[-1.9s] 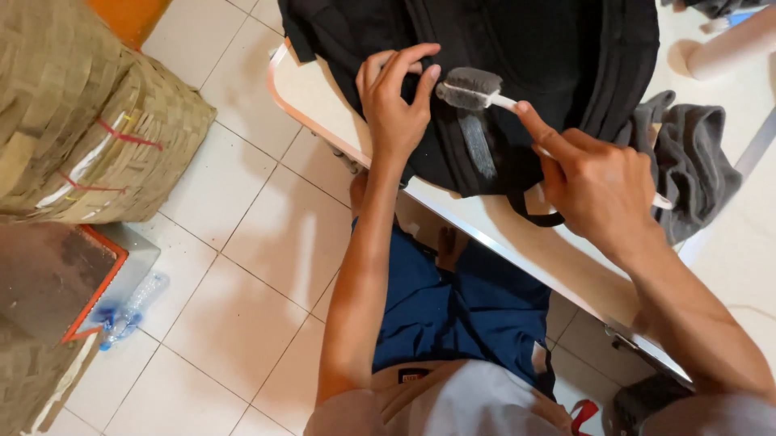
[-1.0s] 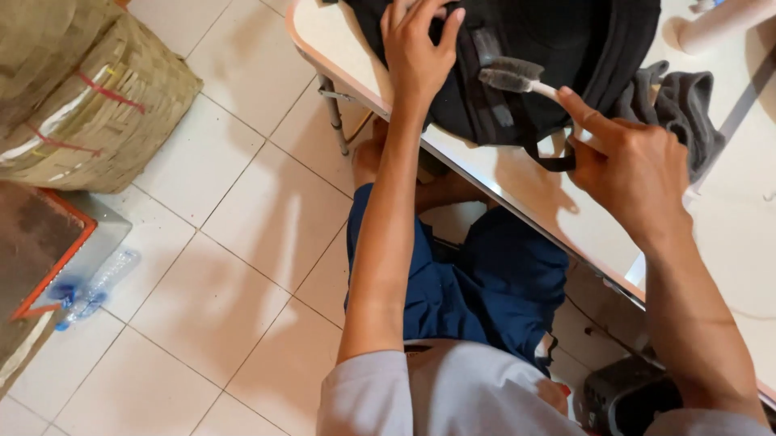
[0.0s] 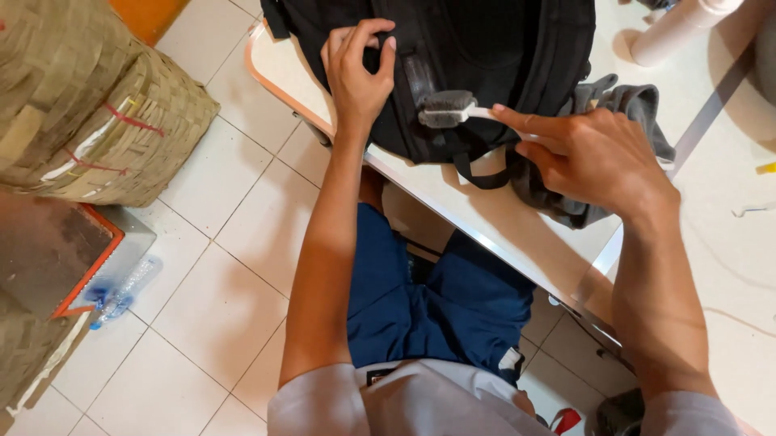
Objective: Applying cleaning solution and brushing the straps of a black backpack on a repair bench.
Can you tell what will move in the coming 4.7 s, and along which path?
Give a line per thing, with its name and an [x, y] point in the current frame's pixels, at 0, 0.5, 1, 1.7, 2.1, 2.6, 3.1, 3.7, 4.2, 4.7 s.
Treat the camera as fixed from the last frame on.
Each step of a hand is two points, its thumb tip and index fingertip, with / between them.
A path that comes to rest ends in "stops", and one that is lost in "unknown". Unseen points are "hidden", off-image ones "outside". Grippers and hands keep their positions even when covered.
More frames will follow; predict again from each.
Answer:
black backpack: [455, 58] [444, 41] [440, 35] [438, 43] [437, 44] [437, 28] [439, 36] [441, 51] [445, 54] [447, 62]
white-handled brush with gray bristles: [493, 114] [488, 109] [497, 124] [496, 111] [498, 111] [491, 91] [486, 121] [509, 143] [500, 147] [483, 132]
left hand: [389, 40]/[393, 31] [389, 40]/[394, 30] [390, 40]/[394, 28] [390, 44]/[394, 32] [390, 44]/[394, 33] [391, 41]/[393, 22] outside outside outside outside
right hand: [528, 143]/[496, 106] [512, 139]/[485, 96] [528, 149]/[496, 106] [523, 141]/[494, 104] [513, 140]/[492, 95] [514, 128]/[495, 90] [520, 151]/[495, 106] [552, 166]/[517, 121] [536, 173]/[502, 130] [518, 161]/[484, 117]

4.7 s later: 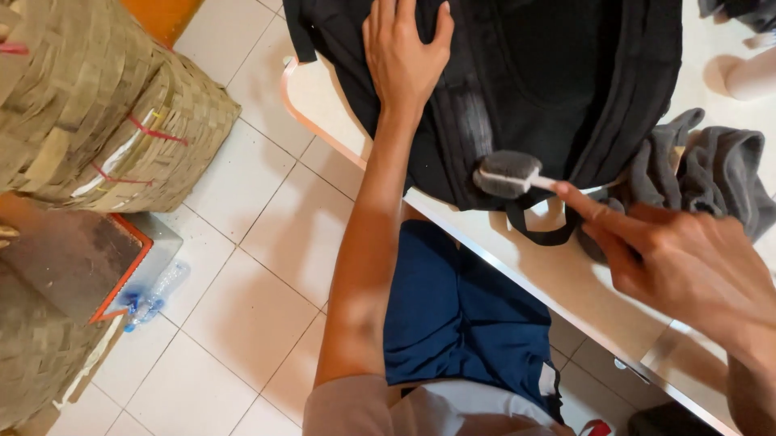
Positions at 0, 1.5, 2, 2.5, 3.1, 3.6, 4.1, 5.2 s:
black backpack: [497, 79] [492, 83] [486, 85] [464, 49] [462, 71] [472, 74] [457, 76] [473, 97]
white-handled brush with gray bristles: [558, 187] [584, 216] [572, 224] outside outside outside hidden hidden
gray cloth: [689, 179] [689, 179] [689, 179] [689, 179] [689, 179] [673, 202] [612, 175] [608, 186]
left hand: [439, 7]/outside [442, 6]/outside [439, 12]/outside [444, 27]/outside [415, 279]/[399, 255] [446, 149]/[440, 138] [456, 80]/[446, 93] [452, 84]/[443, 98]
right hand: [600, 223]/[561, 171] [636, 253]/[592, 202] [620, 266]/[583, 217] outside outside [719, 169]/[743, 159] [541, 66]/[548, 62] [540, 113]/[502, 87]

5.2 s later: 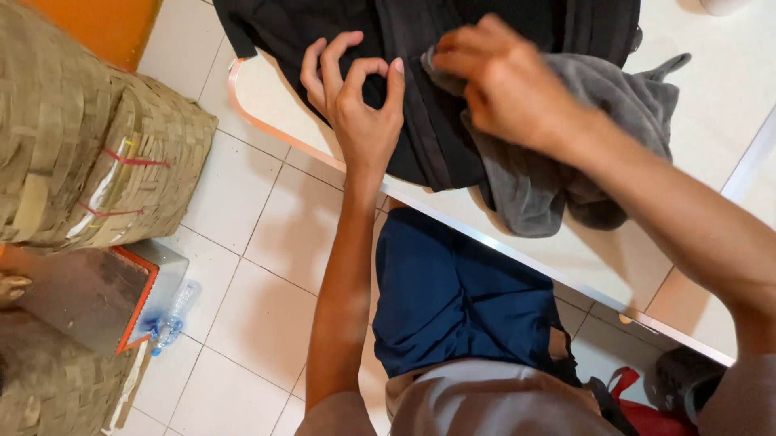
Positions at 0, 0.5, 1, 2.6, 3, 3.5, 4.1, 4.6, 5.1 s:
black backpack: [436, 67] [446, 74] [447, 75] [444, 62] [443, 60] [451, 60] [458, 65] [450, 61] [448, 56]
gray cloth: [576, 139] [596, 162] [578, 151] [669, 156] stops
pale pink pump bottle: [725, 5] [725, 5] hidden hidden [509, 68] [487, 59] [504, 124] [497, 94] [482, 53]
left hand: [395, 59]/[390, 77] [392, 63]/[388, 80] [393, 66]/[391, 82] [396, 81]/[399, 94] [395, 75]/[399, 72] [392, 76]/[397, 73] stops
right hand: [493, 74]/[448, 54] [517, 171]/[496, 185] [475, 151]/[431, 154] outside [506, 74]/[433, 65] [480, 58]/[422, 58] [489, 111]/[435, 136] [485, 88]/[433, 112] [477, 45]/[423, 63]

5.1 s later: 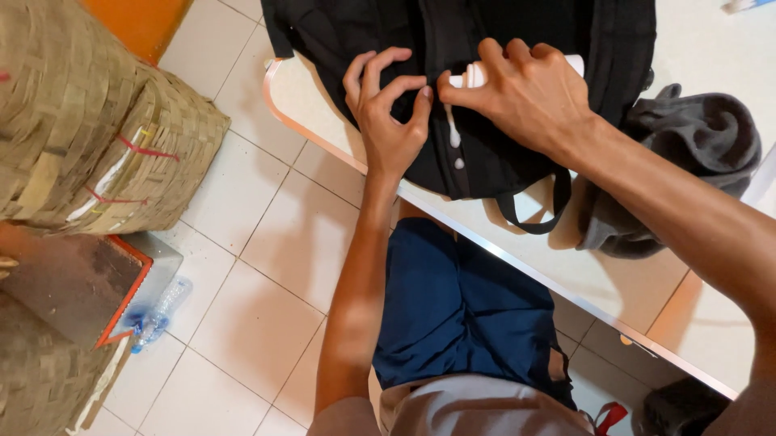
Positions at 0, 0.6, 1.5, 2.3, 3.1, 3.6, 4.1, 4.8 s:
black backpack: [473, 75] [456, 64] [451, 56] [451, 56] [455, 61] [461, 68] stops
white-handled brush with gray bristles: hidden hidden outside [686, 131] [541, 119] [548, 171] [538, 137] [520, 73]
pale pink pump bottle: [509, 73] outside [769, 103] stops
right hand: [506, 65]/[455, 76] outside outside [713, 136]/[691, 90] [562, 133]/[484, 107] [578, 172]/[491, 157] [573, 153]/[495, 125] [538, 98]/[482, 63]

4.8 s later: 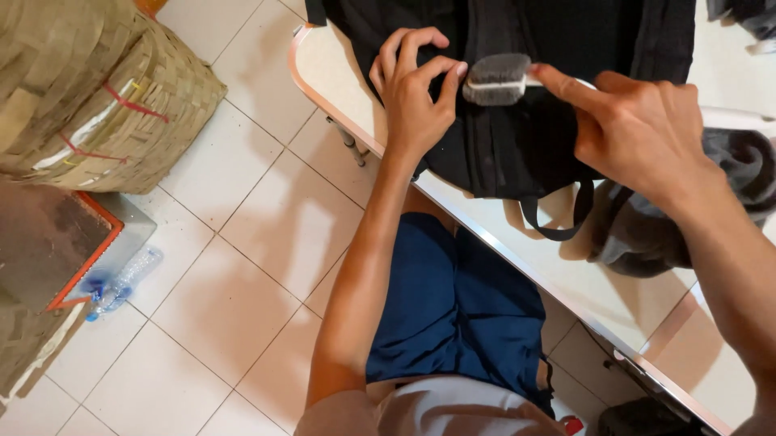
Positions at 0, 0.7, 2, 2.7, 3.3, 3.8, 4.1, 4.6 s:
black backpack: [515, 75] [516, 90] [514, 102] [505, 85] [508, 94] [508, 84] [516, 54] [502, 66]
white-handled brush with gray bristles: [576, 85] [567, 84] [579, 81] [586, 43] [588, 99] [720, 210] hidden hidden
right hand: [589, 112]/[540, 69] [588, 111]/[531, 66] [605, 124]/[540, 79] [589, 80]/[540, 22] [603, 135]/[552, 70] [711, 254]/[650, 203] outside outside

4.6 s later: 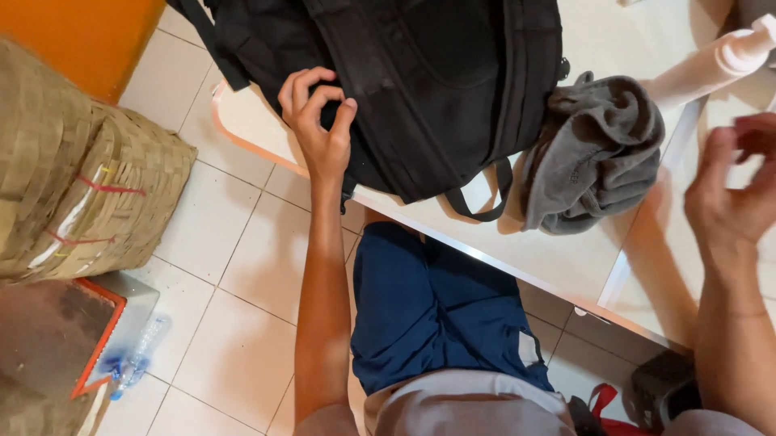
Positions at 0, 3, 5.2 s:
black backpack: [394, 80] [399, 111] [395, 83]
left hand: [349, 101]/[346, 106] [395, 192]/[397, 213] [407, 188]/[407, 191]

